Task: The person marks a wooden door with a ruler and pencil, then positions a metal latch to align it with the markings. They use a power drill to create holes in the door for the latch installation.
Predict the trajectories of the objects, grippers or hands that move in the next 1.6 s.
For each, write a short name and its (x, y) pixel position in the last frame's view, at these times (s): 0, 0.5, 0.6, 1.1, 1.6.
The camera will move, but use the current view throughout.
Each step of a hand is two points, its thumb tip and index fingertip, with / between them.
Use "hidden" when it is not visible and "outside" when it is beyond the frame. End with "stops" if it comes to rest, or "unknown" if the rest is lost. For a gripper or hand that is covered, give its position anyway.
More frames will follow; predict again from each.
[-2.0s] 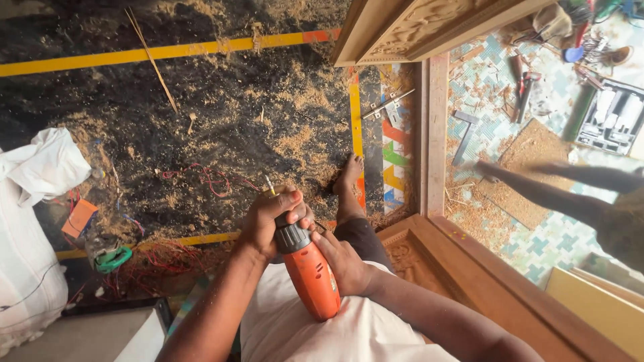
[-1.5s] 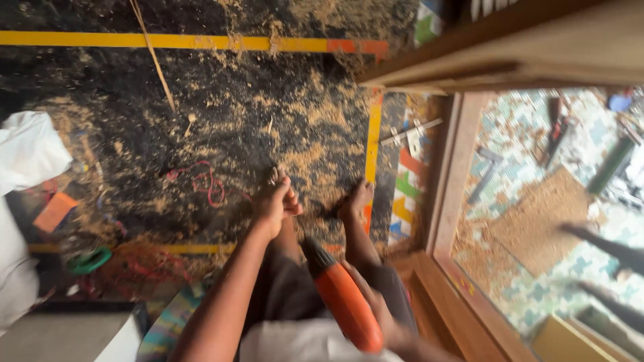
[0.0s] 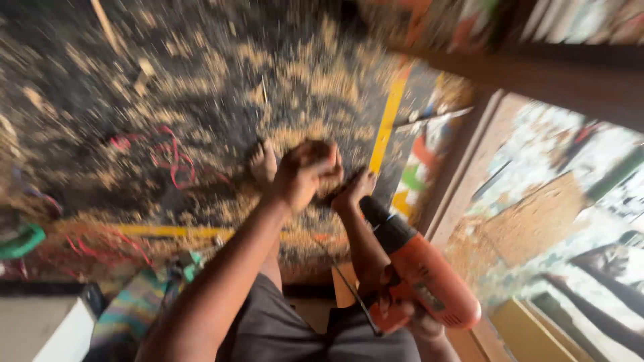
orange power drill: (423, 274) outside outside outside outside
metal drill bit: hidden (362, 361) outside outside hidden
left hand: (332, 160)/(333, 153) outside/(380, 360) outside outside unknown
right hand: (410, 309)/(399, 264) outside outside outside outside

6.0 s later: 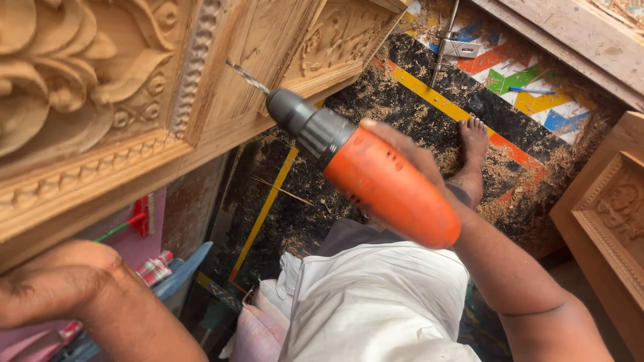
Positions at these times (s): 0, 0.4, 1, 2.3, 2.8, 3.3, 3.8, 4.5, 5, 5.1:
orange power drill: (374, 178) (365, 179) (363, 186) (337, 149) (329, 171) (321, 174) (329, 174) (322, 168) (328, 170) (327, 177)
metal drill bit: (249, 77) (246, 83) (247, 93) (223, 77) (204, 91) (197, 100) (209, 97) (202, 89) (208, 90) (209, 100)
carved wooden door leaf: hidden (178, 97) (182, 104) (151, 86) (89, 120) (89, 120) (170, 122) (171, 118) (153, 117) (153, 117)
right hand: (378, 181)/(376, 118) (364, 202)/(366, 130) (360, 222)/(361, 132) (345, 166)/(325, 96) (346, 174)/(305, 117) (339, 178)/(295, 127) (349, 164)/(300, 135) (347, 151)/(292, 143) (351, 147)/(293, 153) (350, 145)/(296, 155)

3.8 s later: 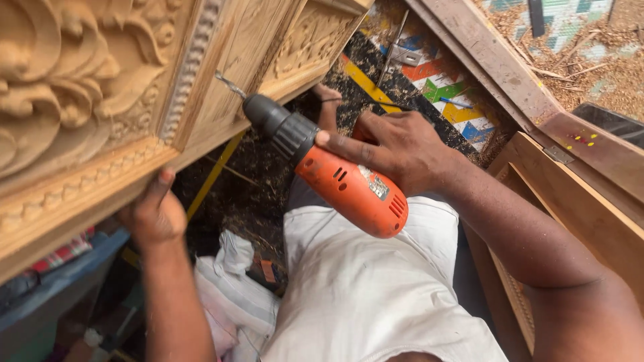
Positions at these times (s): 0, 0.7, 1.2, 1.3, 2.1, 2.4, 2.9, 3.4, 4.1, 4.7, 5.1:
orange power drill: (337, 176) (335, 171) (342, 174) (338, 180) (338, 167) (340, 169) (337, 166) (337, 161) (340, 157) (331, 153) (331, 151)
metal drill bit: (231, 85) (230, 78) (237, 80) (234, 90) (233, 76) (235, 77) (235, 75) (238, 75) stops
carved wooden door leaf: (161, 96) (158, 90) (165, 95) (165, 95) (165, 95) (165, 95) (165, 95) (172, 89) stops
left hand: (178, 175)/(145, 159) (193, 169)/(142, 153) (246, 104)/(271, 108) (244, 80)/(267, 104) (276, 93)/(280, 96) (268, 88)/(278, 97) (181, 175)/(148, 154) (178, 165)/(133, 148) (241, 58)/(260, 85) (263, 93)/(269, 77) (283, 170)/(280, 142)
right hand: (352, 168)/(323, 139) (353, 157)/(318, 146) (360, 155)/(318, 156) (360, 153)/(317, 157) (359, 150)/(313, 142) (362, 148)/(311, 146) (361, 143)/(310, 150) (361, 138)/(305, 151) (362, 133)/(303, 144) (361, 134)/(302, 143) (367, 134)/(309, 142)

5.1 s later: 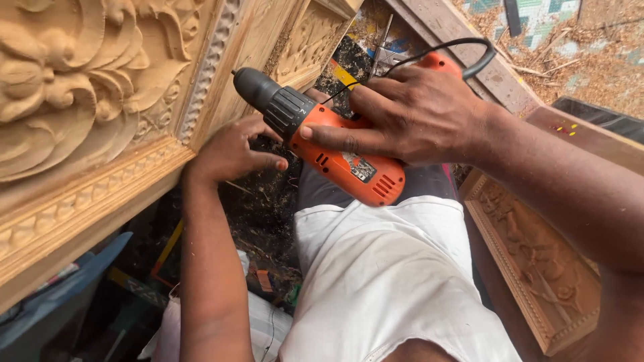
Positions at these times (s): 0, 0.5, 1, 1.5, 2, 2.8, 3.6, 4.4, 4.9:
orange power drill: (330, 149) (341, 156) (420, 196) (364, 155) (358, 156) (364, 151) (346, 150) (355, 137) (331, 167)
metal drill bit: (233, 72) (237, 76) (304, 102) (264, 73) (254, 80) (254, 82) (253, 81) (242, 83) (242, 83)
carved wooden door leaf: (161, 101) (161, 101) (161, 101) (161, 101) (161, 101) (161, 106) (161, 104) (166, 98) (160, 144)
left hand: (282, 172)/(277, 144) (279, 174)/(276, 149) (309, 172)/(341, 122) (332, 106)/(325, 100) (322, 102)/(319, 100) (169, 172)/(137, 155) (173, 175)/(131, 155) (175, 166)/(125, 156) (272, 141)/(289, 122)
right hand: (365, 130)/(308, 141) (387, 126)/(329, 158) (422, 179)/(404, 163) (400, 126)/(365, 124) (385, 136)/(357, 125) (371, 152)/(357, 111) (360, 141)/(334, 115) (375, 133)/(348, 105) (346, 165)/(331, 137)

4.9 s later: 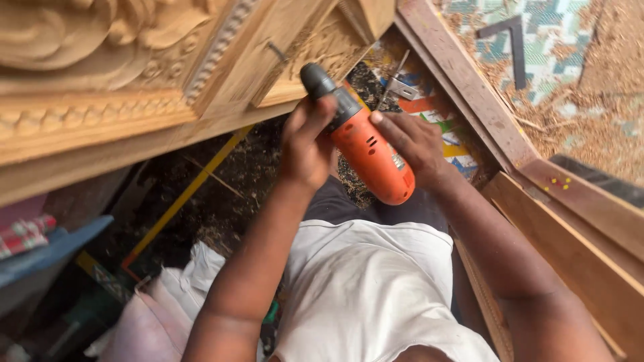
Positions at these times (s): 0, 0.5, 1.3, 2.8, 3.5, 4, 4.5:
orange power drill: (364, 146) (346, 147) (335, 151) (336, 145) (339, 133) (342, 136) (365, 198)
metal drill bit: (276, 51) (276, 51) (279, 71) (286, 65) (292, 58) (297, 55) (323, 105)
left hand: (316, 106)/(332, 95) (322, 101)/(321, 87) (290, 62)/(299, 79) (299, 75)/(297, 77) (299, 66)/(299, 78) (303, 68)/(304, 83) (335, 125)/(336, 139)
right hand: (376, 149)/(375, 114) (356, 150)/(350, 115) (363, 130)/(317, 135) (368, 135)/(317, 131) (373, 116)/(322, 127) (373, 122)/(326, 130) (381, 185)/(352, 189)

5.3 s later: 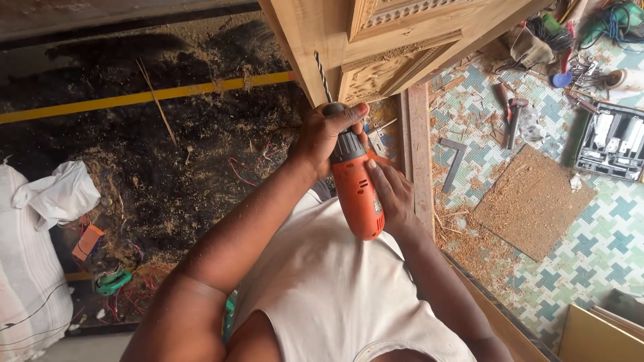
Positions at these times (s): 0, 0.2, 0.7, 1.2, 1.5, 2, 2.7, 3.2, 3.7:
orange power drill: (354, 183) (352, 181) (354, 182) (354, 180) (354, 178) (351, 179) (354, 181) (352, 178) (345, 166)
carved wooden door leaf: (377, 40) (377, 40) (377, 40) (377, 40) (377, 40) (377, 40) (385, 20) (381, 17) (375, 4)
left hand: (362, 108)/(349, 125) (359, 105)/(347, 122) (362, 105)/(349, 120) (363, 104)/(353, 117) (363, 103)/(351, 118) (346, 96)/(343, 113) outside outside outside
right hand: (358, 189)/(371, 161) (357, 187)/(369, 159) (358, 186)/(371, 157) (359, 185)/(371, 155) (360, 183)/(370, 153) (361, 184)/(366, 151) (362, 191)/(367, 153) (362, 186)/(362, 150) (365, 166)/(354, 138)

